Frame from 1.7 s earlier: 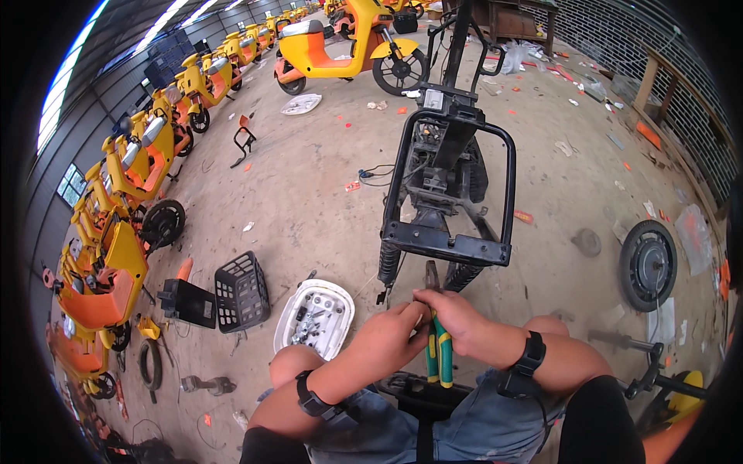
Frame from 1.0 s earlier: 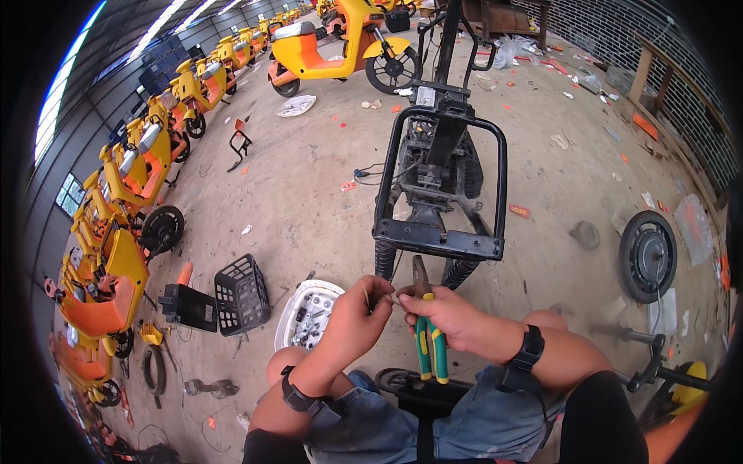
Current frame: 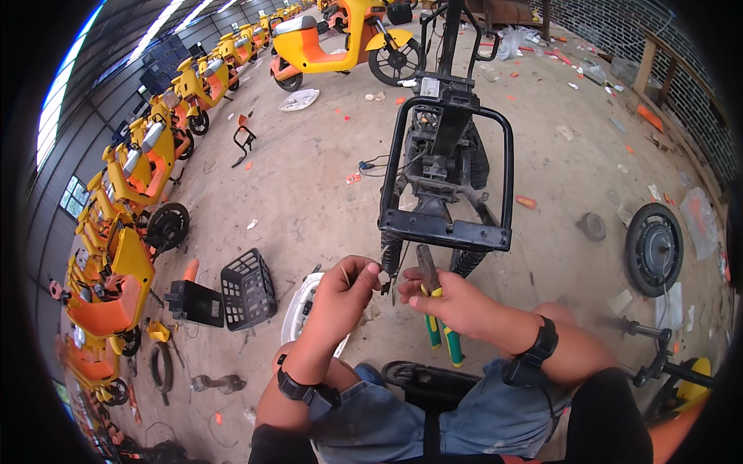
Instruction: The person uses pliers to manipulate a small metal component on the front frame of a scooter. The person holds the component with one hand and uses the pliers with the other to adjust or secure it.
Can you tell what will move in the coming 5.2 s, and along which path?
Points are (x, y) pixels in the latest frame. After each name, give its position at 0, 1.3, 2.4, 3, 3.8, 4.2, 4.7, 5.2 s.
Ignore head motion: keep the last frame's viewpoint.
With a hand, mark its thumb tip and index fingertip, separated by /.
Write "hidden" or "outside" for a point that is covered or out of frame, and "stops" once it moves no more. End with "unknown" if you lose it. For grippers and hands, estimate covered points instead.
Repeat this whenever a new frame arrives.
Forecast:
pliers with green and yellow handles: (437, 304) (435, 305) (424, 303) (395, 300) (405, 273) stops
thin metal cable with small fitting: (383, 278) (409, 286) hidden (366, 271) (366, 261) (372, 264) stops
left hand: (379, 269)/(382, 274) (420, 297)/(408, 302) (419, 291)/(409, 280) (378, 266)/(372, 269) (374, 253)/(382, 266) (374, 255)/(384, 264) (379, 255)/(382, 269) (383, 257)/(382, 271)
right hand: (410, 300)/(403, 278) (412, 307)/(402, 289) (404, 314)/(399, 287) (404, 337)/(392, 305) (413, 319)/(399, 291) (415, 321)/(397, 289) (415, 325)/(394, 288) (415, 328)/(391, 296)

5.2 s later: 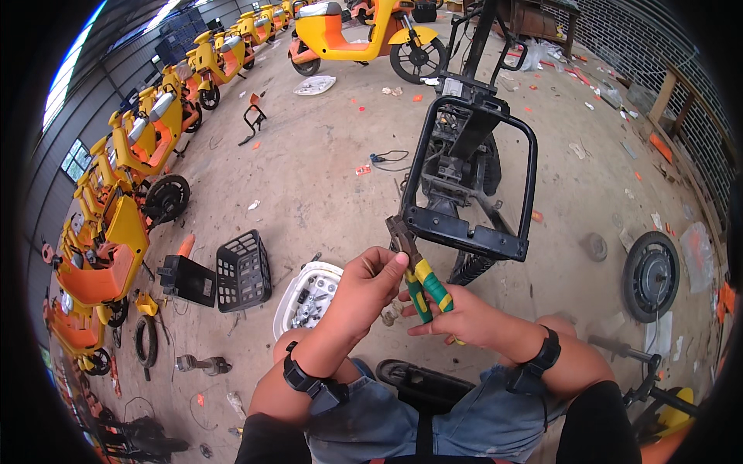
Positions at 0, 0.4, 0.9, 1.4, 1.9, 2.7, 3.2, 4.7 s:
pliers with green and yellow handles: (419, 274) (418, 274) (419, 274) (418, 275) (421, 278) (428, 291) (431, 298) (443, 322)
thin metal cable with small fitting: (392, 260) (394, 259) (396, 258) (396, 259) (395, 261) (388, 277) (405, 284) (407, 324)
left hand: (404, 253)/(400, 268) (403, 255)/(399, 269) (405, 256)/(399, 269) (406, 258)/(400, 270) (404, 263)/(396, 276) (380, 276)/(378, 273) (418, 295)/(398, 297) (409, 336)/(404, 343)
right hand: (427, 329)/(404, 294) (418, 325)/(407, 294) (429, 324)/(408, 302) (420, 321)/(407, 307) (419, 312)/(417, 312) (440, 331)/(433, 318) (441, 337)/(437, 325) (477, 354)/(452, 349)

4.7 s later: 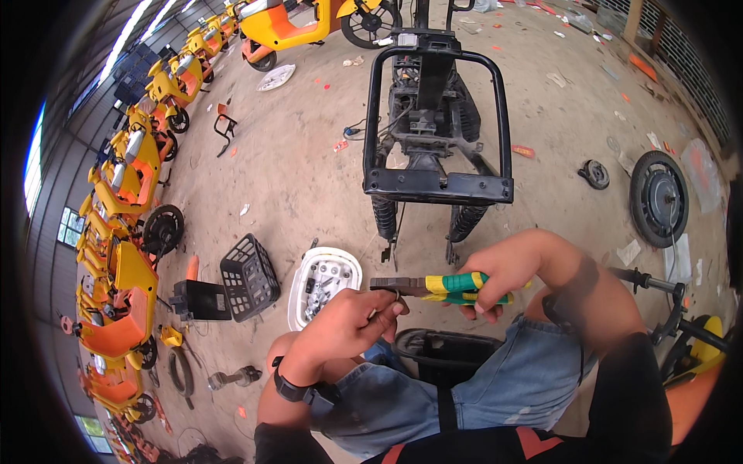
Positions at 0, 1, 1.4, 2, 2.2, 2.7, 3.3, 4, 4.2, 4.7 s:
pliers with green and yellow handles: (438, 287) (410, 259) (415, 257) (413, 260) (415, 260) (418, 255) (417, 251) (412, 255) (414, 252) (412, 249)
thin metal cable with small fitting: (397, 297) (380, 256) (380, 251) (380, 254) (382, 255) (386, 246) (381, 240) (382, 243) (382, 239) (379, 237)
left hand: (399, 310)/(398, 317) (385, 263)/(394, 272) (384, 258)/(394, 268) (393, 259)/(390, 283) (395, 258)/(390, 284) (391, 252)/(388, 270) (387, 245)/(391, 258) (387, 247)/(388, 254) (385, 244)/(391, 252) (381, 241)/(391, 247)
right hand: (480, 315)/(455, 313) (444, 301)/(409, 275) (445, 300)/(412, 270) (439, 301)/(413, 278) (437, 297)/(420, 287) (435, 289)/(422, 277) (441, 289)/(413, 261) (437, 293)/(409, 254) (438, 292)/(409, 248) (437, 291)/(407, 240)

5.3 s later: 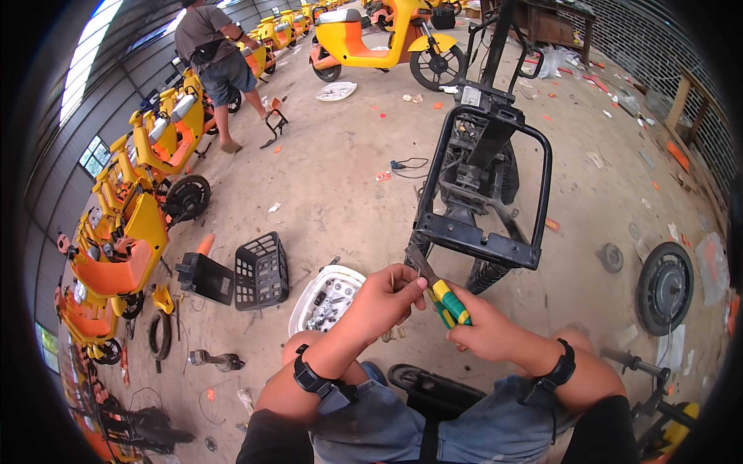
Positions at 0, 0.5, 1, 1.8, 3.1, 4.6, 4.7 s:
right hand: (451, 333)/(438, 281) (451, 332)/(437, 280) (449, 330)/(433, 282) (447, 329)/(436, 275) (443, 334)/(429, 297) (449, 333)/(429, 288) (449, 333)/(429, 289)

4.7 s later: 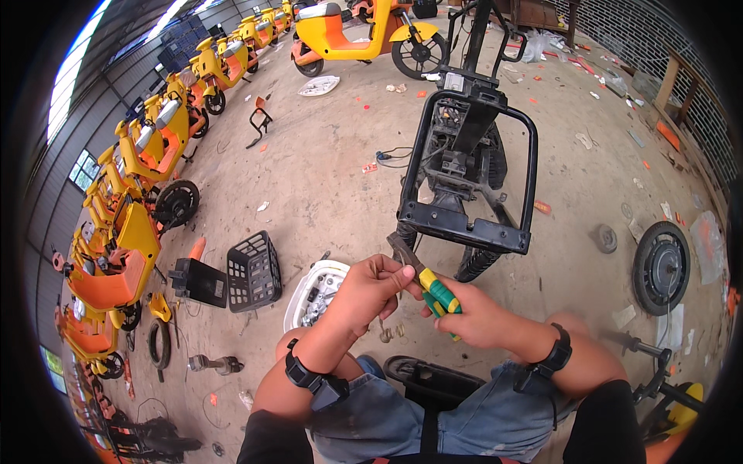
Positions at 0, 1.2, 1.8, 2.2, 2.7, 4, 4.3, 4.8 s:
thin metal cable with small fitting: (404, 266) (403, 265) (399, 263) (393, 264) (391, 279) (398, 258) stops
left hand: (412, 265)/(406, 278) (410, 267)/(407, 277) (404, 265)/(401, 289) (393, 262)/(397, 287) (386, 274)/(386, 295) (404, 259)/(407, 270) stops
right hand: (439, 323)/(417, 280) (429, 312)/(430, 311) (428, 314)/(424, 305) (429, 313)/(425, 308) (446, 324)/(435, 312) (435, 317)/(422, 295) (435, 319)/(422, 282) (425, 314)/(424, 309)

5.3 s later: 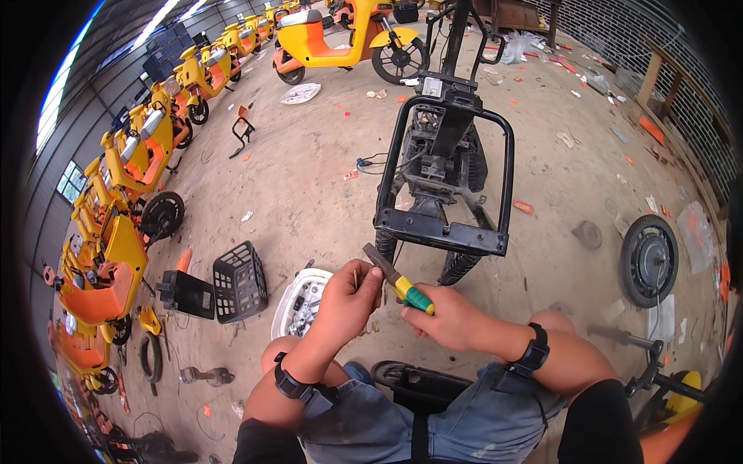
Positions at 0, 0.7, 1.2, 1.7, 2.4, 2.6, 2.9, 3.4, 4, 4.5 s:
right hand: (403, 312)/(407, 309) (414, 317)/(399, 286) (417, 322)/(397, 278) (407, 318)/(402, 305) (406, 312)/(407, 302) (408, 313)/(406, 295) (409, 318)/(399, 283) (413, 313)/(404, 273) (416, 315)/(409, 271) (416, 316)/(411, 269)

